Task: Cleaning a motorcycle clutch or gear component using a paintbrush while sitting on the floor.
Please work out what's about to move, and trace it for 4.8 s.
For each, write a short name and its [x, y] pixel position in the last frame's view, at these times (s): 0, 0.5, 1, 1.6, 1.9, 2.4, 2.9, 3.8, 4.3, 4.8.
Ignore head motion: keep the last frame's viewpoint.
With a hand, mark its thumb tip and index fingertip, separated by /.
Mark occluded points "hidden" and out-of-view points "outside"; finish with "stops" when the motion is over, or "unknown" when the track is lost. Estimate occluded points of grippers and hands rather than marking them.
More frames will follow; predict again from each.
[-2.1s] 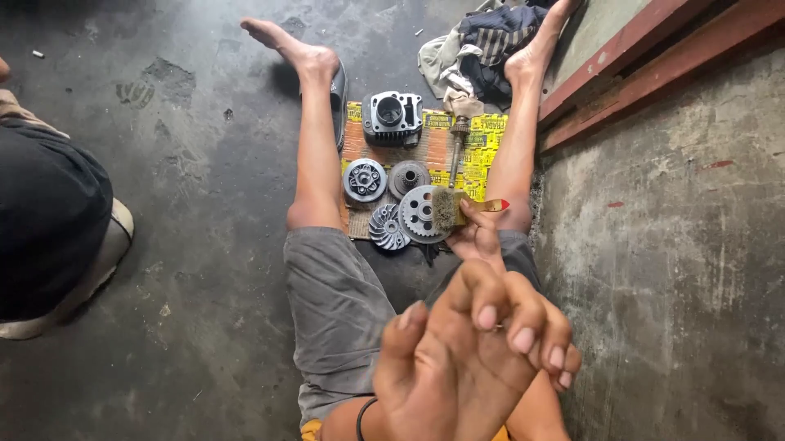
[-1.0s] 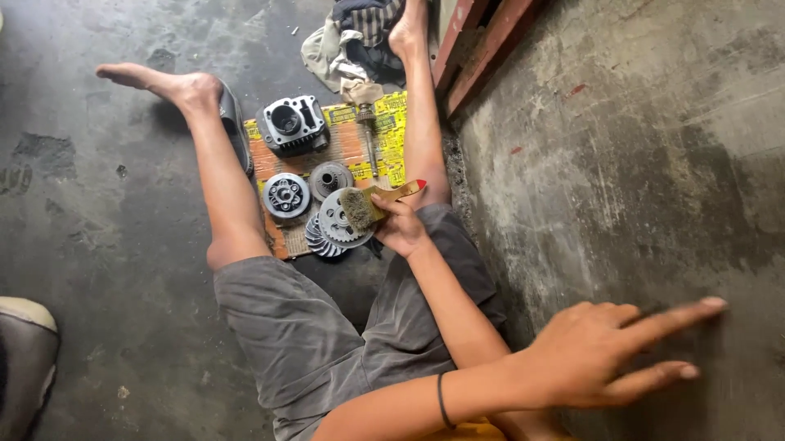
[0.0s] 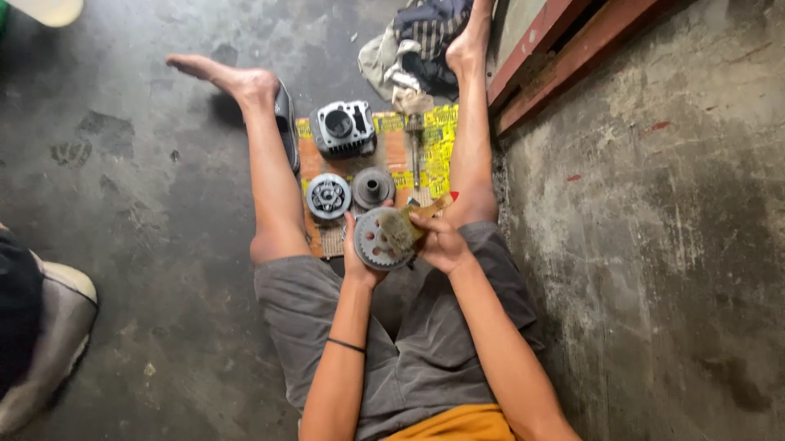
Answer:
wooden paintbrush with red tip: [417, 218] [435, 206] [410, 227] [407, 228] [410, 228] [444, 208] [425, 222] [424, 230] [431, 224] [436, 221]
left hand: [340, 212]/[384, 199] [334, 209]/[373, 192] [351, 210]/[375, 193] [351, 211]/[374, 194] [343, 212]/[369, 198] [366, 214]/[388, 211] [364, 208]/[386, 204] [352, 208]/[379, 203] stops
right hand: [414, 216]/[405, 209] [414, 206]/[423, 202] [393, 237]/[400, 229] [381, 241]/[391, 228] [388, 234]/[395, 224] [421, 209]/[443, 191] [402, 219]/[409, 203] [412, 240]/[393, 217] [408, 231]/[399, 213] [408, 225]/[406, 205]

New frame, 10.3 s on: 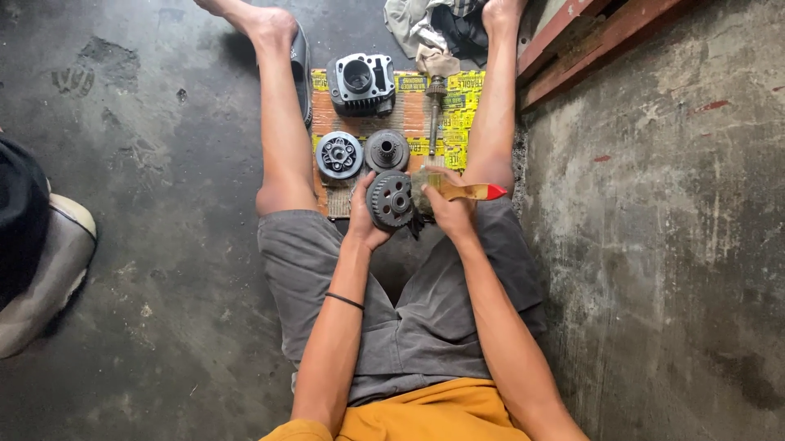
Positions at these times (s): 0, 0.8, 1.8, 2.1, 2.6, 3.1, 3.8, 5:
left hand: [369, 173]/[399, 171] [368, 171]/[402, 167] [353, 164]/[387, 153] [362, 166]/[397, 164] [377, 168]/[412, 182] [380, 172]/[402, 180] [386, 180]/[397, 189] [373, 175]/[386, 180]

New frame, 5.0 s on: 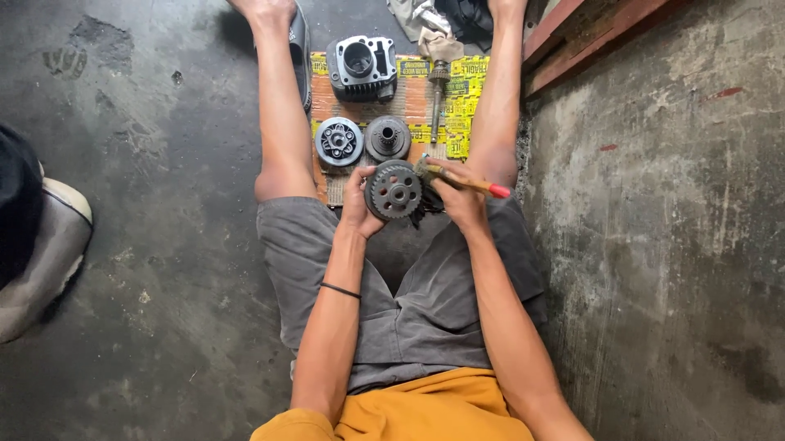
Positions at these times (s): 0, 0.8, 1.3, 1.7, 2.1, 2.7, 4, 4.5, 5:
grey toothed clutch hub with holes: [394, 190] [395, 188] [390, 186] [384, 185] [385, 184] [380, 177] [384, 186] [388, 187] [391, 188]
wooden paintbrush with red tip: [457, 179] [457, 180] [455, 176] [450, 180] [454, 175] [441, 180] [433, 184] [429, 180] [427, 183]
left hand: [371, 166]/[384, 171] [374, 160]/[392, 164] [361, 159]/[386, 159] [352, 163]/[385, 151] [353, 159]/[381, 159] [346, 153]/[372, 140] [352, 160]/[384, 146] [369, 165]/[393, 148] [377, 159]/[401, 154]
right hand: [432, 182]/[425, 160] [424, 178]/[426, 159] [419, 182]/[430, 180] [415, 186]/[429, 180] [418, 182]/[430, 172] [406, 200]/[421, 185] [396, 183]/[416, 184] [406, 186]/[422, 195] [407, 186]/[419, 186]

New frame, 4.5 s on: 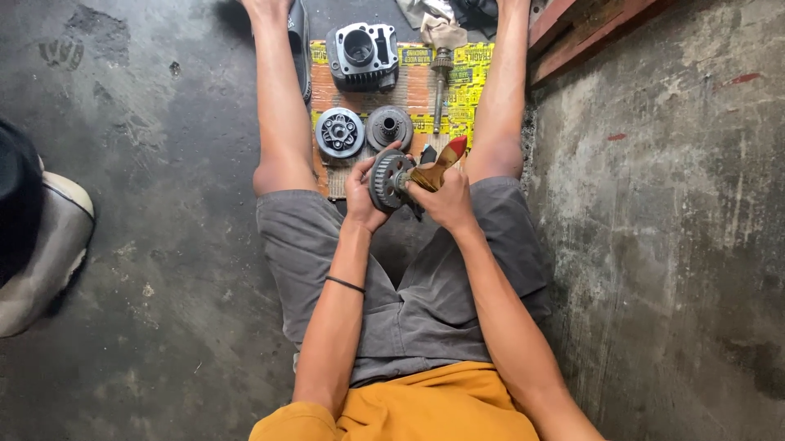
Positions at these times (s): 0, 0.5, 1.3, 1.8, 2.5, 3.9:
wooden paintbrush with red tip: [432, 173] [429, 175] [435, 173] [434, 174] [450, 163] [457, 161]
right hand: [408, 179]/[424, 188] [408, 179]/[421, 179] [409, 184]/[424, 180] [407, 184]/[425, 179] [410, 172]/[428, 174] [424, 150]/[433, 177]

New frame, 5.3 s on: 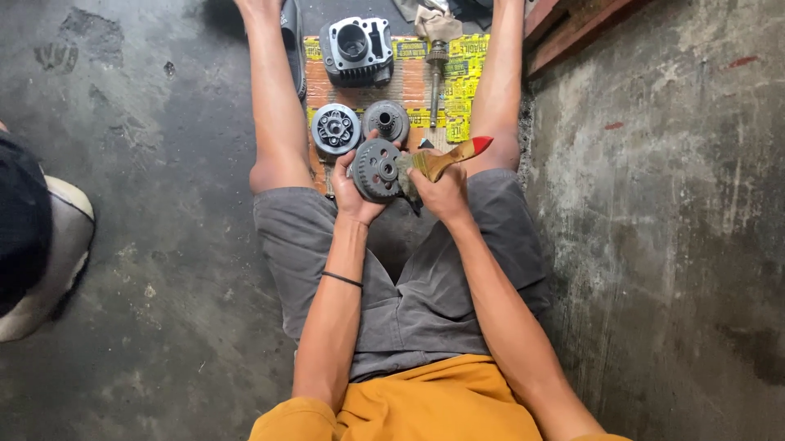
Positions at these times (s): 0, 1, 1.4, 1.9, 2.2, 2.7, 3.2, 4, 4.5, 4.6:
left hand: [349, 148]/[374, 128] [351, 144]/[383, 130] [356, 143]/[385, 131] [354, 145]/[384, 133] [354, 146]/[384, 133] [346, 152]/[376, 132] [351, 148]/[375, 137] [361, 139]/[376, 143] stops
right hand: [411, 167]/[419, 162] [410, 169]/[418, 160] [410, 168]/[421, 157] [413, 157]/[426, 147] [411, 164]/[420, 157] [407, 171]/[418, 166] [405, 170]/[419, 173] [401, 182]/[414, 158] [403, 173]/[418, 164] [405, 170]/[417, 162]

